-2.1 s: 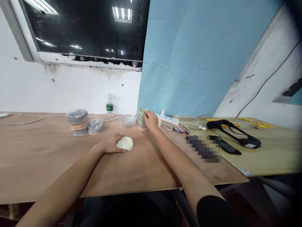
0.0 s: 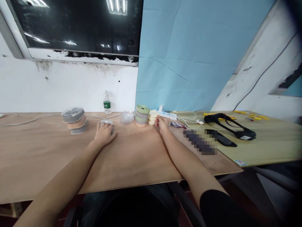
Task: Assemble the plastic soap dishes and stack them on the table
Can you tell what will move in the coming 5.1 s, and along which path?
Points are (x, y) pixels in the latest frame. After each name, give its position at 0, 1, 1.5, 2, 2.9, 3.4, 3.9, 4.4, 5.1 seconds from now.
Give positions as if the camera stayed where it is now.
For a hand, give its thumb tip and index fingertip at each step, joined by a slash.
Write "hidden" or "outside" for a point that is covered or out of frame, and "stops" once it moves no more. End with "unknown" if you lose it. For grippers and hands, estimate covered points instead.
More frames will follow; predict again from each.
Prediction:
gray soap dish shell: (107, 126) (122, 135) (121, 136) (120, 137) (121, 132) (116, 123) stops
clear soap dish lid: (107, 123) (122, 131) (116, 120) (113, 110) (126, 115) stops
cream soap dish tray: hidden hidden hidden hidden hidden hidden (129, 101) (152, 100) (154, 112)
left hand: (117, 133)/(114, 127) (123, 142)/(123, 129) (117, 127)/(112, 117) (120, 127)/(119, 121) (125, 137)/(121, 127) (114, 125)/(117, 122) unknown
right hand: (157, 115)/(158, 119) (137, 127)/(138, 128) (123, 136)/(122, 128) (121, 121)/(118, 115) (128, 119)/(129, 111) (118, 135)/(119, 131) (133, 115)/(131, 114) (158, 104)/(156, 105) (158, 112)/(157, 112)

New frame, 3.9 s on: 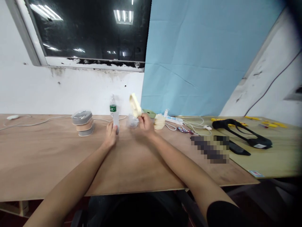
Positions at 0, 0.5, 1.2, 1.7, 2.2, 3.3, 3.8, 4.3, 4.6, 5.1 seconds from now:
gray soap dish shell: (123, 125) (123, 123) (124, 125) (120, 121) (148, 106) (149, 111) stops
cream soap dish tray: (135, 105) (158, 104) (160, 116) stops
gray soap dish shell: (82, 119) (82, 119) (82, 119) (82, 119) (84, 117) (126, 133) (127, 138) stops
clear soap dish lid: (81, 114) (81, 114) (81, 114) (81, 114) (83, 113) (129, 127) (133, 130) (132, 130) (132, 127) (130, 112)
right hand: (140, 118)/(138, 118) (164, 109)/(162, 109) (164, 116)/(162, 116) (124, 139)/(123, 139) (153, 109)/(150, 106) (136, 138)/(134, 127) (142, 126)/(133, 134) (138, 130)/(133, 134) (136, 126)/(135, 125) (135, 104)/(136, 105)

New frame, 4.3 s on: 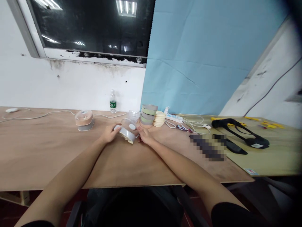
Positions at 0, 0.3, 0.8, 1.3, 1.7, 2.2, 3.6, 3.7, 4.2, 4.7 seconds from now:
gray soap dish shell: (127, 134) (125, 134) (125, 134) (126, 134) (125, 132) (123, 129) (163, 107) (167, 101) (151, 100) (150, 105)
clear soap dish lid: (131, 126) (132, 123) (130, 109) (132, 110) (133, 113) stops
cream soap dish tray: (127, 139) (124, 139) (125, 140) (126, 139) (125, 137) (121, 133) (125, 142) stops
left hand: (120, 127)/(122, 125) (118, 126)/(121, 126) (120, 127)/(122, 126) (120, 127)/(122, 127) (120, 125)/(119, 121) (123, 127)/(119, 119) (125, 131)/(125, 131) (125, 131)/(125, 131) (125, 132)/(125, 131) (124, 129)/(125, 129)
right hand: (137, 126)/(133, 131) (136, 123)/(135, 121) (135, 101)/(136, 102) (134, 105)/(133, 109) (129, 125)/(129, 122) (127, 135)/(126, 136) (170, 103)/(171, 104) (172, 102)/(172, 102) (158, 98)/(156, 100) (156, 97)/(157, 98)

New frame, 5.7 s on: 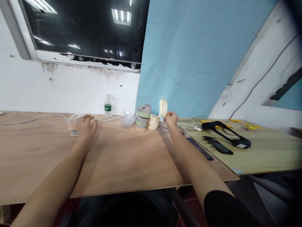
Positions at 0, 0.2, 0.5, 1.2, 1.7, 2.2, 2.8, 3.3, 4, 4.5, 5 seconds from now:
peach soap dish shell: (75, 124) (79, 122) (79, 121) (96, 118) (127, 137) (118, 138) (119, 138) (119, 139) (121, 135) (124, 134) (134, 126)
clear soap dish lid: (76, 118) (78, 117) (78, 117) (95, 113) (129, 132) (133, 134) (126, 135) (116, 131) (115, 126) stops
cream soap dish tray: hidden hidden hidden hidden hidden hidden (121, 145) (120, 145) (123, 140) stops
left hand: (97, 121)/(95, 118) (90, 121)/(84, 117) (90, 123)/(79, 117) (99, 124)/(92, 115) (123, 143)/(123, 125) (113, 135)/(113, 132) (114, 135)/(112, 133) (114, 135)/(111, 134) (116, 134)/(115, 130) (120, 141)/(119, 128) (119, 145)/(116, 124)

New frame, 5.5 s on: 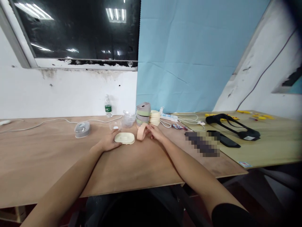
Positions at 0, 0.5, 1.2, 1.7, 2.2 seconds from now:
peach soap dish shell: (142, 132) (137, 133) (140, 138) (142, 135) (140, 134)
right hand: (146, 125)/(146, 129) (140, 131)/(139, 122) (138, 137)/(140, 133) (140, 133)/(141, 132) (137, 137)/(136, 134)

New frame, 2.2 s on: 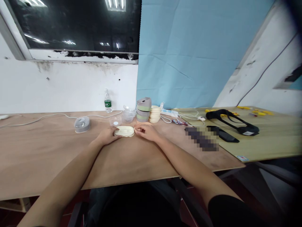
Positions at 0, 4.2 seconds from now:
peach soap dish shell: (140, 129) (133, 131)
cream soap dish tray: (124, 131) (155, 128)
left hand: (121, 136)/(119, 130) (117, 123)/(110, 121)

